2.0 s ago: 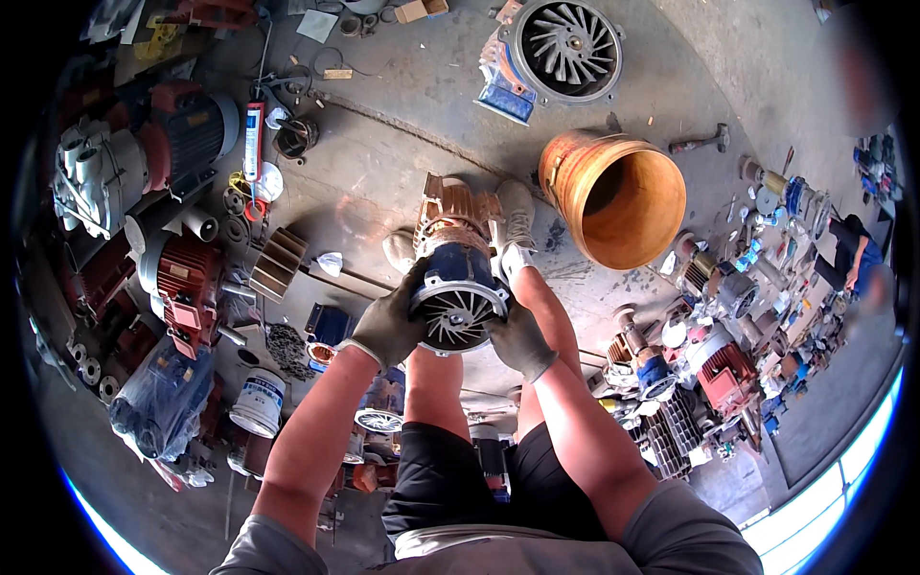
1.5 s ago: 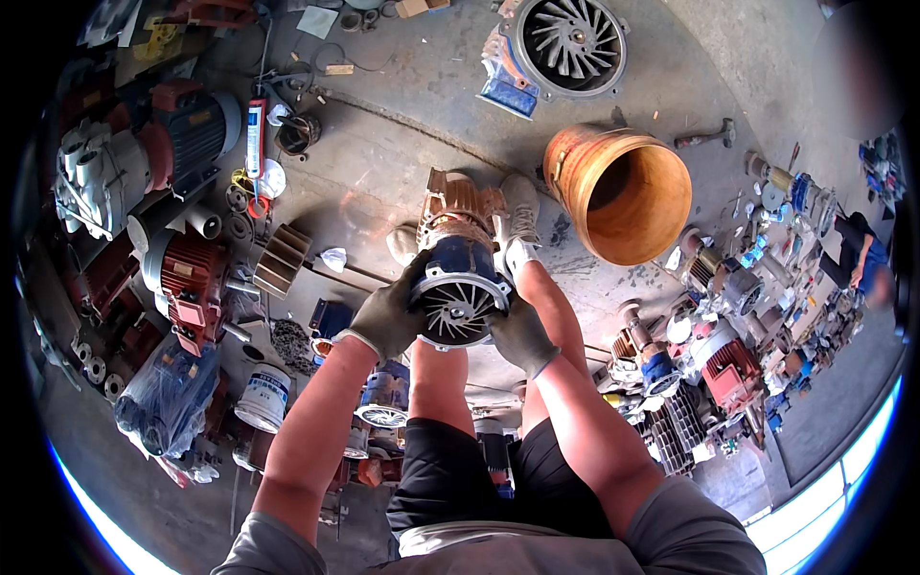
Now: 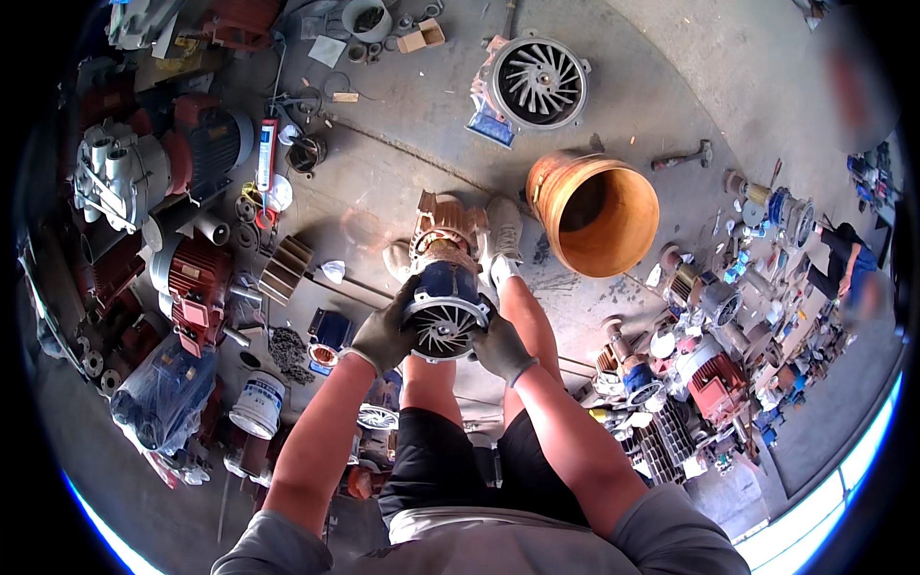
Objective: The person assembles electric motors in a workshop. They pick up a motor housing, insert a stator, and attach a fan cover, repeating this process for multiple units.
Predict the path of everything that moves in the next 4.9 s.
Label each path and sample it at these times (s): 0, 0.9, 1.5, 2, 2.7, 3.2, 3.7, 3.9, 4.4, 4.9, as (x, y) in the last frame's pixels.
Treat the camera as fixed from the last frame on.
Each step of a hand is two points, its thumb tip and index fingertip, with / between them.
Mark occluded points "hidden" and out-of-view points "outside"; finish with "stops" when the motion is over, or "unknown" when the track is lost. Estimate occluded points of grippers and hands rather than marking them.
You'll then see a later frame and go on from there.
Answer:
blue pump head with impeller and rotor shaft: (444, 305) (348, 301) (343, 267) (361, 187) (363, 180) stops
rusty finned motor housing with stator: (446, 227) (446, 227) (446, 227) (446, 227) (446, 227) (446, 227) (446, 227) (443, 245) (424, 283) (439, 265)
left hand: (417, 329)/(413, 277) (323, 325)/(318, 297) (312, 276)/(315, 258) (336, 192)/(340, 169) (346, 142)/(341, 131) (341, 133)/(335, 136) (405, 264)/(417, 261) (417, 264)/(431, 252) (405, 313)/(414, 295) (409, 292)/(420, 277)
right hand: (471, 334)/(475, 301) (375, 308)/(381, 303) (364, 256)/(368, 262) (386, 159)/(383, 168) (385, 144)/(386, 153) (387, 139)/(393, 140) (479, 192)/(491, 209) (478, 198)/(486, 214) (450, 242)/(451, 238) (466, 232)/(465, 224)

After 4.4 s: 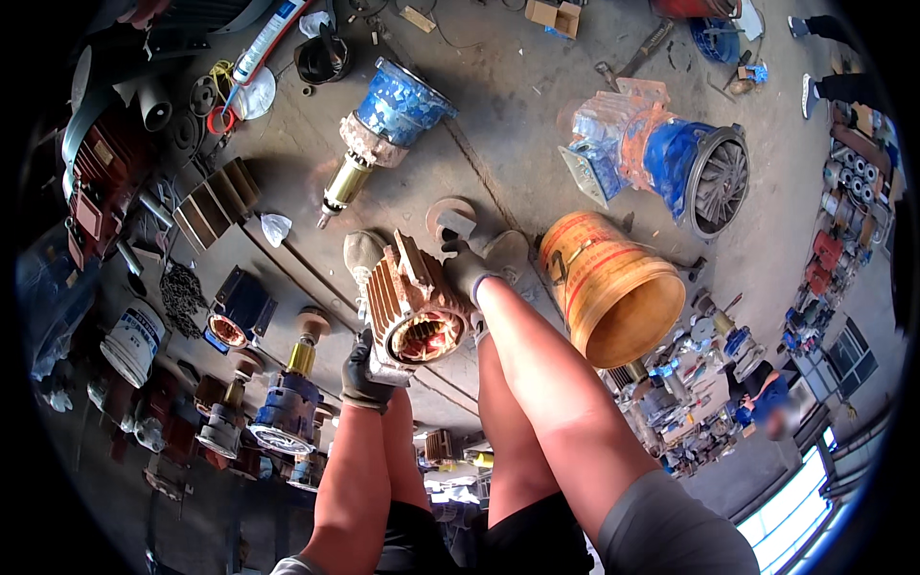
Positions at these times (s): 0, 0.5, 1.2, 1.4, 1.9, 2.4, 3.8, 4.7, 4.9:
blue pump head with impeller and rotor shaft: (385, 121) (385, 121) (385, 121) (385, 121) (385, 121) (385, 121) (389, 127) (296, 239) (292, 275)
rusty finned motor housing with stator: (414, 306) (438, 288) (459, 268) (462, 270) (461, 271) (461, 265) (460, 257) stops
left hand: (369, 332)/(386, 309) (383, 305)/(403, 291) (404, 273)/(421, 262) (410, 275)/(426, 262) (410, 276)/(430, 266) (398, 271)/(423, 265) (271, 264)/(308, 250) (259, 191)/(260, 183) (251, 235)/(250, 239)
right hand: (446, 256)/(446, 249) (467, 251)/(466, 239) (495, 219)/(488, 222) (507, 216)/(498, 223) (501, 219)/(495, 232) (506, 205)/(495, 214) (414, 113)/(423, 86) (264, 323)/(259, 305) (261, 364)/(254, 342)

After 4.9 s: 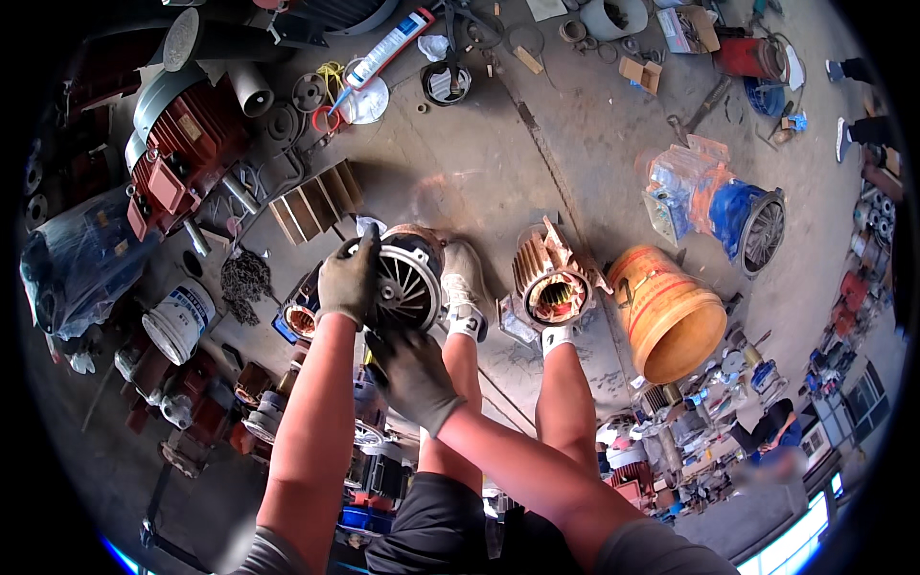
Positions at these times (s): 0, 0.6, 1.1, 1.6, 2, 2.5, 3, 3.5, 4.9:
blue pump head with impeller and rotor shaft: (401, 279) (421, 299) (415, 319) (386, 365) (446, 462) (478, 445) (483, 402) (486, 377) (493, 354)
left hand: (381, 238)/(366, 241) (353, 254)/(395, 271) (413, 265)/(443, 288) (384, 356)/(400, 354) (524, 492)/(492, 464) (567, 466)/(548, 439) (553, 389)/(539, 388) (571, 348)/(563, 367) (566, 325)/(562, 324)
right hand: (383, 357)/(380, 336) (461, 267)/(435, 273) (451, 275)/(419, 289) (443, 351)/(411, 375) (553, 469)/(497, 471) (589, 443)/(530, 453) (588, 396)/(539, 402) (582, 380)/(544, 381) (594, 354)/(555, 351)

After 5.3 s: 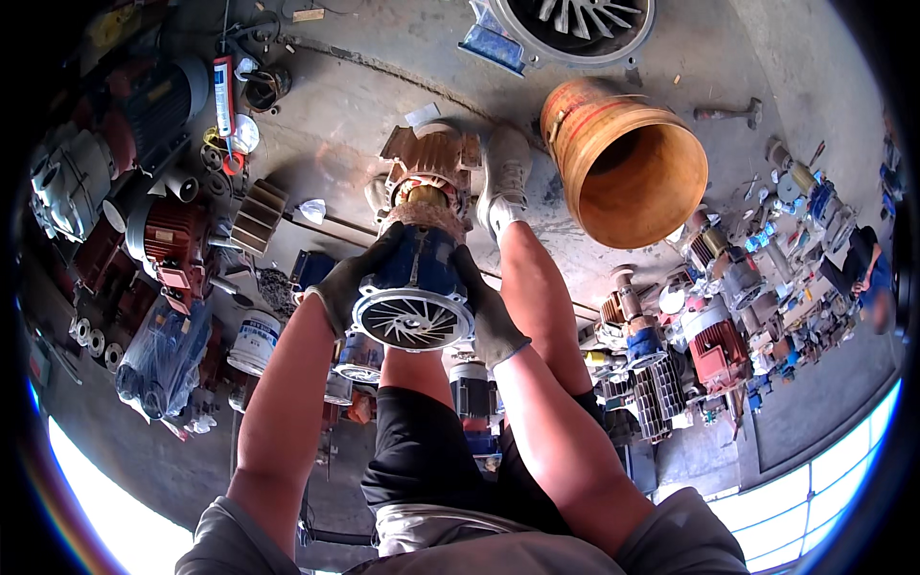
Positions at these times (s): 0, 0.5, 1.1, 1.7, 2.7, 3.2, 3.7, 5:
blue pump head with impeller and rotor shaft: (417, 276) (420, 265) (419, 262) (416, 259) (421, 243) (420, 242) (426, 247) (441, 241)
left hand: (392, 239)/(414, 238) (398, 220)/(429, 233) (403, 220)/(428, 235) (398, 219)/(425, 231) (400, 199)/(429, 221) (390, 185)/(431, 212) (379, 267)/(353, 234) (406, 248)/(385, 223)
right hand: (464, 255)/(432, 260) (466, 239)/(430, 250) (464, 240)/(429, 252) (463, 236)/(432, 241) (461, 217)/(433, 223) (470, 223)/(449, 238) (462, 222)/(485, 191) (472, 217)/(477, 209)

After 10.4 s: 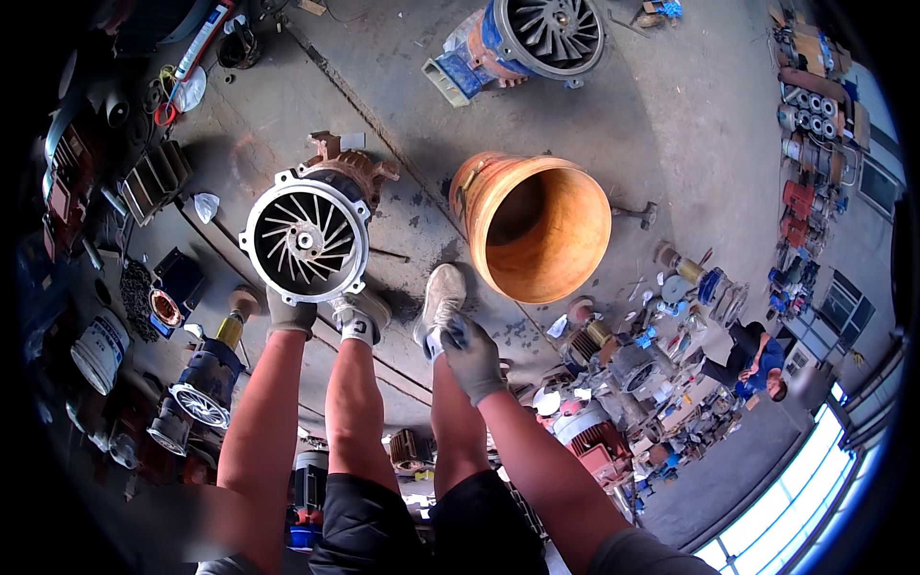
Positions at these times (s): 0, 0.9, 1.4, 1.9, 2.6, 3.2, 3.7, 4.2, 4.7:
orange plastic bucket: (532, 226) (532, 226) (532, 226) (532, 226) (532, 226) (532, 226) (535, 219) (530, 214) (559, 374)
left hand: (312, 282)/(301, 260) (320, 554)/(299, 548) (384, 567)/(387, 559) (408, 531)/(416, 524) (259, 536)/(265, 533) (260, 572)/(263, 565) outside outside (312, 559)/(313, 554)
right hand: (445, 336)/(456, 316) (609, 430)/(605, 430) (711, 337)/(703, 332) (689, 392)/(682, 383) (525, 512)/(532, 498) (484, 415)/(500, 403) (536, 263)/(523, 268) (524, 272)/(516, 264) (559, 409)/(549, 397)

